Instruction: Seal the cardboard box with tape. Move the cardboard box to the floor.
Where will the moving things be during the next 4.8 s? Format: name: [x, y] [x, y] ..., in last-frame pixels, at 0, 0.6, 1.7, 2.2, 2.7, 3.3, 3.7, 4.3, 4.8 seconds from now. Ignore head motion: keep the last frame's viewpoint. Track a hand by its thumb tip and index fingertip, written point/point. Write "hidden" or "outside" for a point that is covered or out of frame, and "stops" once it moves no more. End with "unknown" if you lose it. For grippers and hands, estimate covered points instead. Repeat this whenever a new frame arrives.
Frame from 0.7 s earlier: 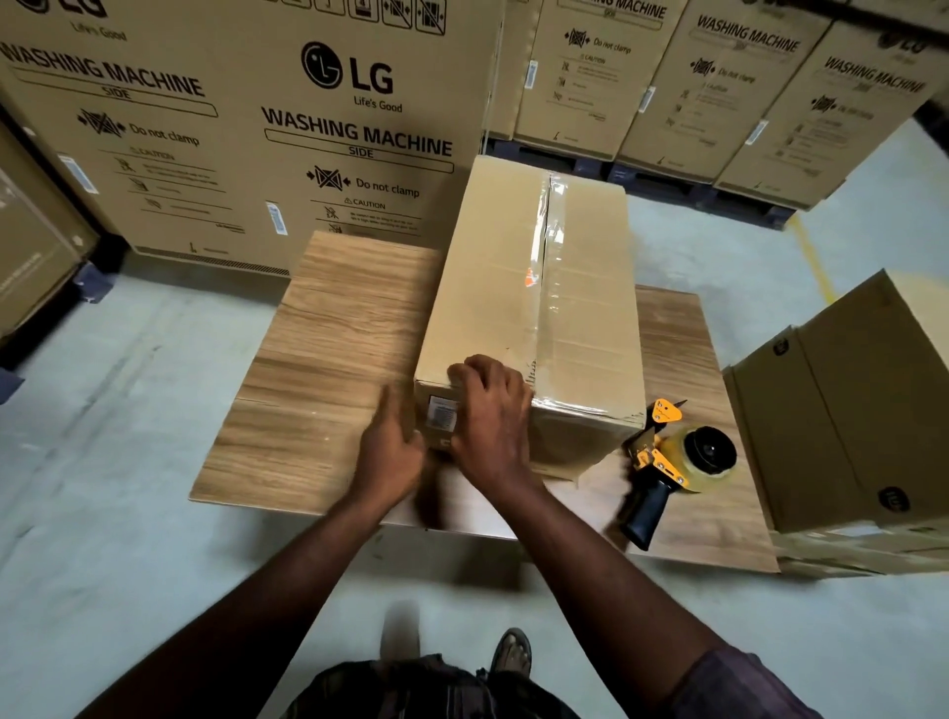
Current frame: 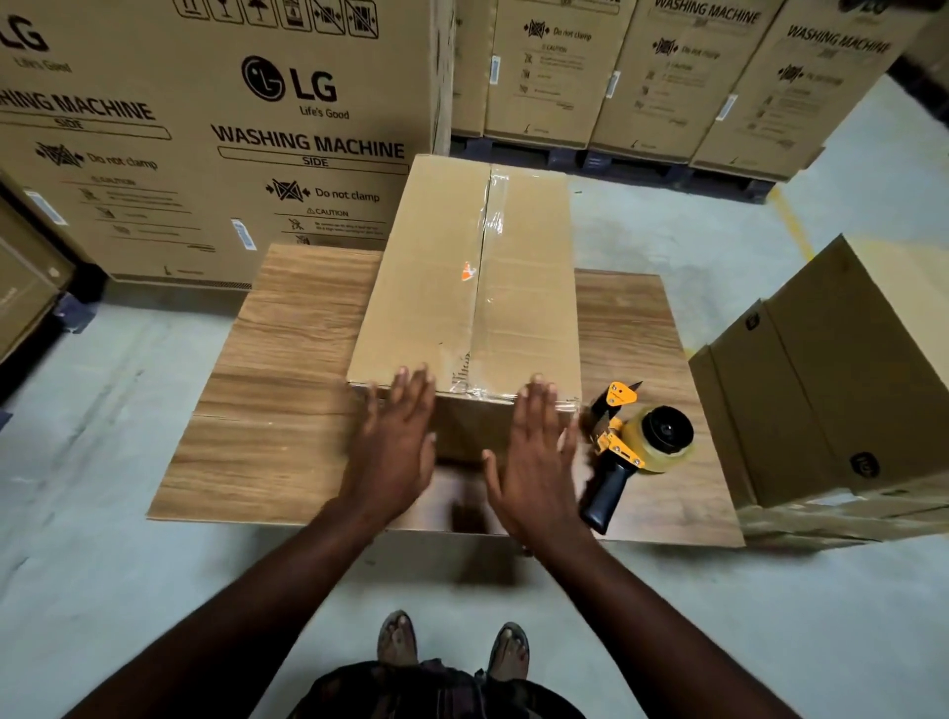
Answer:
taped brown cardboard box with orange sticker: [472, 297] [472, 297] [470, 316] [514, 311] [688, 375] outside outside outside outside
left hand: [427, 437]/[426, 377] [368, 369]/[344, 330] [406, 288]/[402, 282] [444, 257]/[449, 269] [626, 308]/[628, 323] outside outside outside outside
right hand: [490, 449]/[528, 390] [576, 385]/[600, 364] [532, 297]/[538, 302] [593, 271]/[588, 284] [792, 313]/[764, 326] outside outside outside outside

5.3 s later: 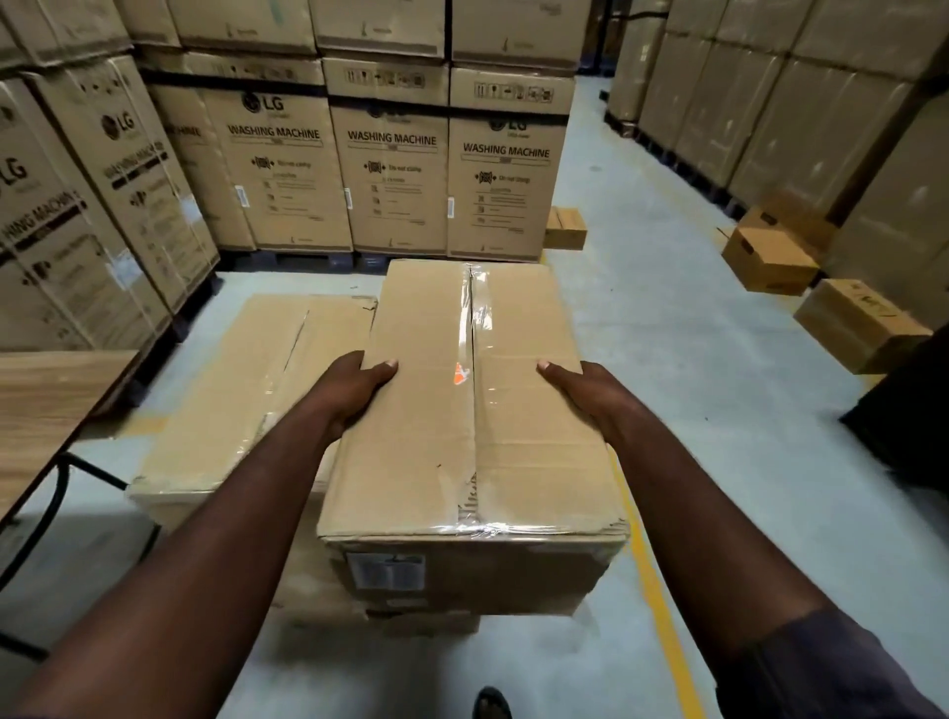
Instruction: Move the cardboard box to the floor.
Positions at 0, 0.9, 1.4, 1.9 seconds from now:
taped brown cardboard box with orange sticker: [470, 415] [437, 388] [435, 403] [431, 404]
left hand: [395, 363]/[400, 367] [388, 356]/[385, 349] [386, 378]/[364, 374] [379, 397]/[362, 378]
right hand: [541, 363]/[546, 373] [490, 362]/[494, 365] [484, 374]/[493, 376] [482, 378]/[509, 374]

